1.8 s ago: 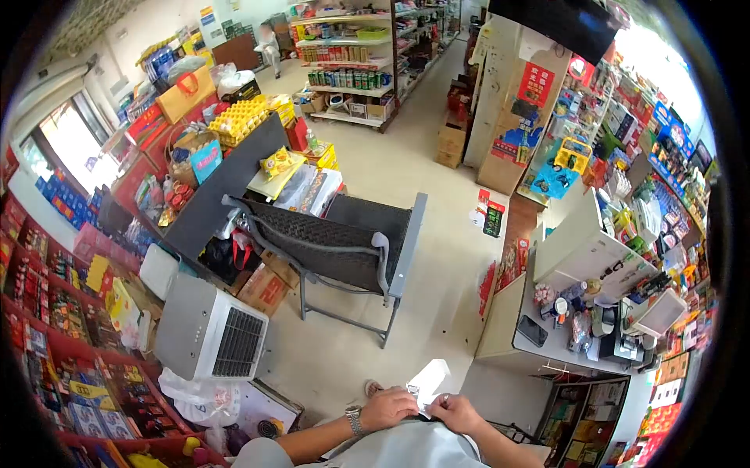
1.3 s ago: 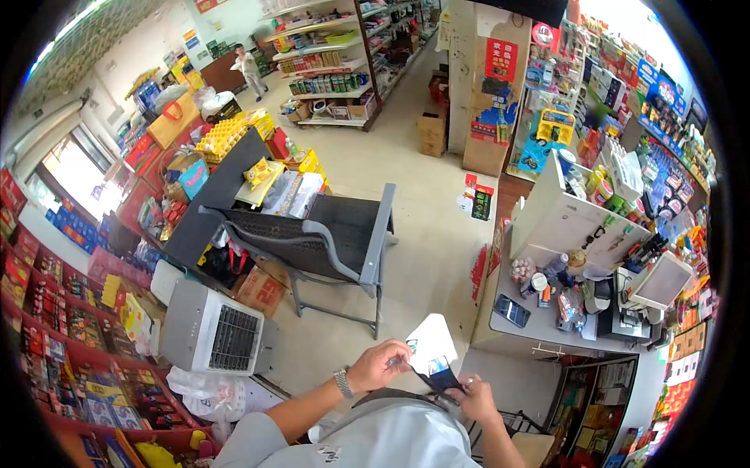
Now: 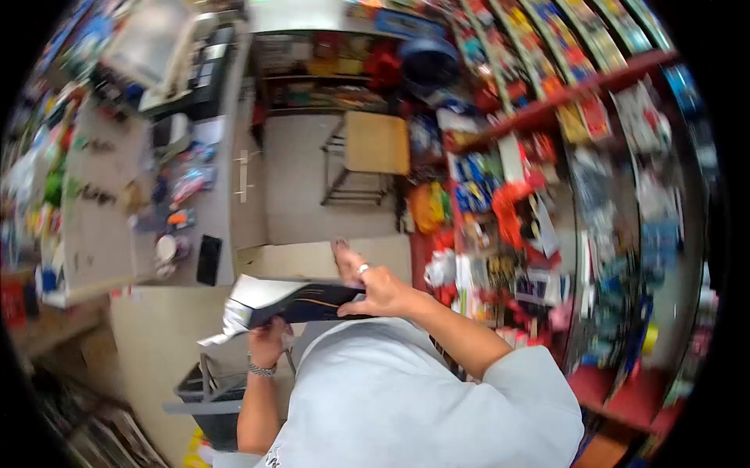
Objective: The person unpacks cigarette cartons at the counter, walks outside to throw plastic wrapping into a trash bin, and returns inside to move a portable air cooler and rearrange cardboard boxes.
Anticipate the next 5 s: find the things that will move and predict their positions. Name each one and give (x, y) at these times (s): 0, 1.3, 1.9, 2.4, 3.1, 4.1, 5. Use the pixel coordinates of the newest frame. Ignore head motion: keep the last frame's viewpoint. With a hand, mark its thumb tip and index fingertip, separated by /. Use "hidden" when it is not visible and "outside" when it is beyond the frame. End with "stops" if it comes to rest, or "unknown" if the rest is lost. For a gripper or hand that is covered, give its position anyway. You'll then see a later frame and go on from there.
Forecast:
blue and white cigarette carton: (293, 303) (379, 226) (350, 200) (357, 191) (377, 192) (375, 183) (387, 187)
left hand: (278, 318)/(280, 316) (373, 275)/(372, 273) (356, 259)/(356, 258) (348, 270)/(347, 287) (358, 287)/(333, 268) (339, 287)/(343, 287) (336, 278)/(339, 277)
right hand: (344, 312)/(340, 259) (394, 245)/(390, 244) (372, 209)/(363, 205) (374, 192)/(362, 192) (392, 194)/(380, 197) (388, 182)/(377, 185) (398, 187)/(388, 189)

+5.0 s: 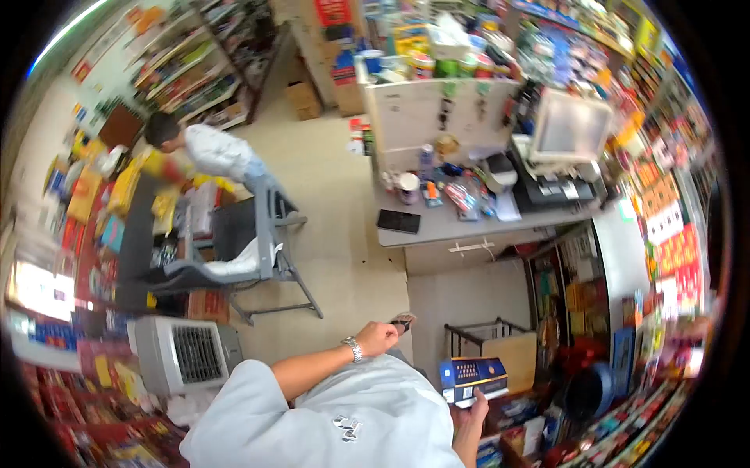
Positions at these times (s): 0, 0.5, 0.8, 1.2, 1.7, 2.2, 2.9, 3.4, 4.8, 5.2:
blue and white cigarette carton: (473, 379) (444, 403) (471, 407) (476, 420) (472, 420) hidden hidden hidden hidden hidden
clear crumpled plastic wrapping: hidden hidden hidden hidden hidden hidden (368, 290) (339, 231) (268, 101) (325, 47)
left hand: (396, 339)/(396, 341) (374, 347)/(372, 348) (361, 354)/(366, 351) (355, 357)/(359, 354) (350, 347)/(347, 344) (374, 363)/(382, 358) (361, 293)/(367, 287) (322, 245)/(330, 252) (263, 95)/(268, 94) (320, 58)/(320, 58)
right hand: (474, 388)/(472, 381) (444, 407)/(446, 406) (469, 407)/(471, 411) (480, 432)/(478, 433) (488, 429)/(482, 430) (439, 382)/(439, 381) (370, 294)/(369, 292) (363, 204)/(350, 208) (275, 106)/(276, 110) (326, 51)/(328, 55)

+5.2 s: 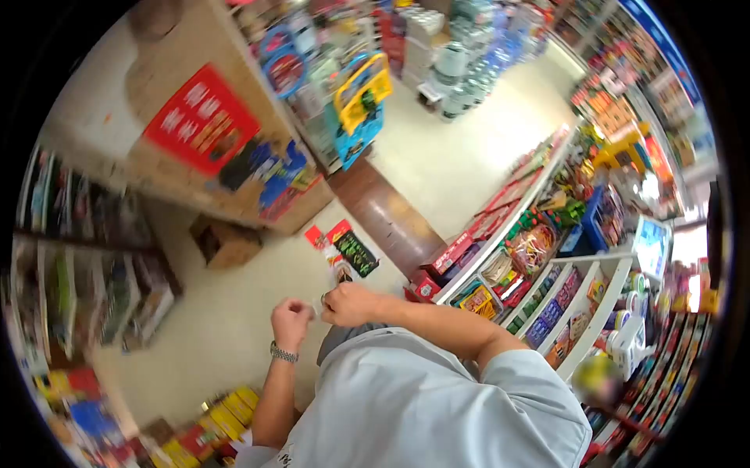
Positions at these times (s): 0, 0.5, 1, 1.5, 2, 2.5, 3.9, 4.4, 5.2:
clear crumpled plastic wrapping: (372, 356) (402, 142) (500, 90) (542, 55) (574, 49) (612, 73) (678, 191) (687, 230) (689, 276)
left hand: (312, 310)/(311, 310) (395, 132)/(400, 131) (498, 90)/(495, 89) (539, 51)/(538, 51) (570, 46)/(571, 46) (613, 68)/(614, 70) (679, 189)/(679, 191) (686, 231)/(685, 231) (689, 272)/(689, 275)
right hand: (330, 311)/(336, 309) (409, 160)/(413, 174) (504, 94)/(507, 100) (541, 56)/(537, 56) (580, 51)/(578, 56) (611, 76)/(608, 74) (676, 192)/(678, 193) (689, 230)/(690, 230) (689, 277)/(688, 279)

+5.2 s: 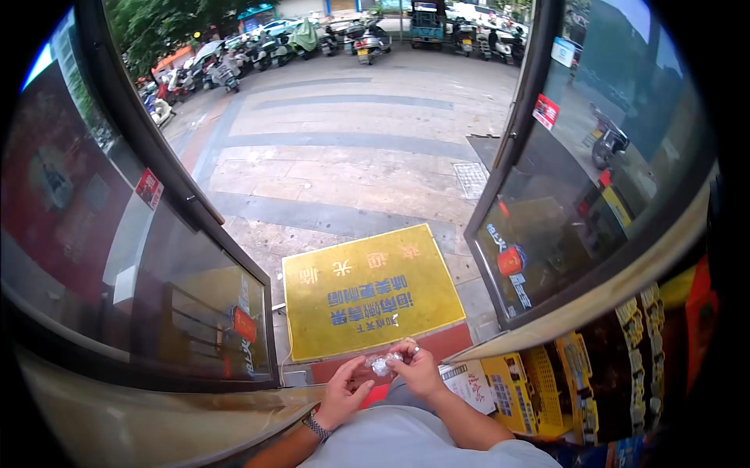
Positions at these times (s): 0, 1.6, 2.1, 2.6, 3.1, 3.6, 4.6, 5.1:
clear crumpled plastic wrapping: (381, 365) (429, 161) (457, 168) (468, 170) (482, 143) (523, 140) hidden hidden
left hand: (370, 383)/(365, 361) (362, 244)/(360, 250) (391, 194)/(388, 197) (392, 180)/(390, 182) (413, 107)/(411, 110) (455, 108)/(453, 110) (501, 111)/(501, 113) (514, 136)/(513, 139)
right hand: (388, 362)/(390, 354) (435, 162)/(435, 163) (458, 168)/(459, 171) (469, 171)/(471, 172) (483, 143)/(483, 146) (519, 140)/(517, 143) (496, 131)/(494, 133) (465, 138)/(464, 140)

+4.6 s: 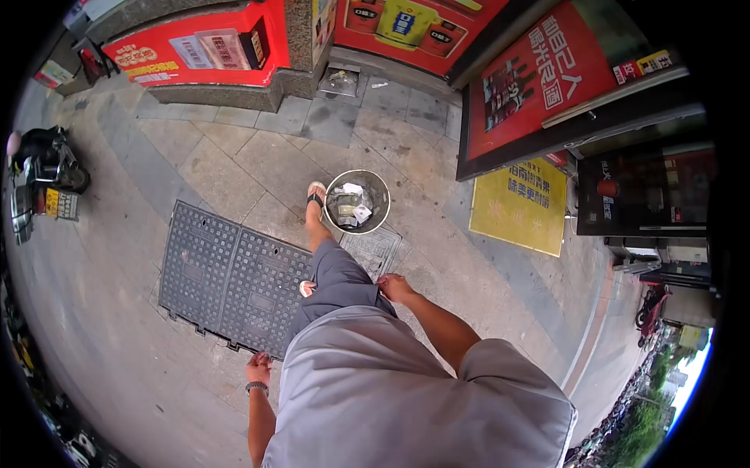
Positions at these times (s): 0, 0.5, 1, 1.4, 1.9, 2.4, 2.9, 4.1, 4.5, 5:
left hand: (265, 355)/(264, 352) (297, 268)/(298, 266) (363, 165)/(361, 165) (343, 164)/(338, 165) (399, 161)/(394, 160) (535, 202)/(534, 200) (544, 167)/(541, 165) (567, 110)/(561, 109) (579, 60)/(575, 59) (569, 51)/(567, 51)
right hand: (377, 285)/(379, 283) (450, 293)/(448, 293) (462, 290)/(459, 293) (460, 277)/(456, 281) (477, 270)/(473, 271) (527, 304)/(522, 308) (563, 253)/(558, 256) (594, 115)/(592, 116) (595, 88)/(593, 90) (594, 84)/(595, 88)

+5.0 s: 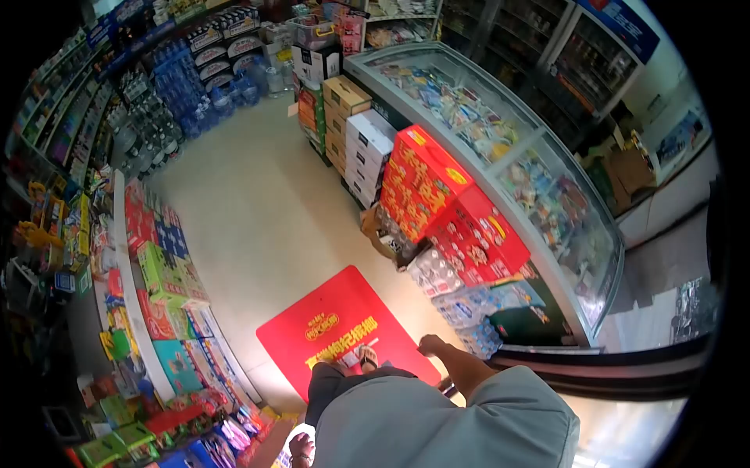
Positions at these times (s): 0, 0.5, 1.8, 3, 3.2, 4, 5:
left hand: (309, 432)/(308, 431) (166, 200)/(168, 197) (97, 82)/(101, 80) (33, 171)/(35, 170) (27, 190)/(28, 189) (37, 247)/(39, 249) (34, 282)/(35, 280)
right hand: (414, 350)/(422, 349) (342, 224)/(348, 226) (218, 117)/(223, 117) (105, 159)/(107, 158) (93, 174)/(95, 173) (38, 227)/(40, 226) (20, 283)/(23, 282)

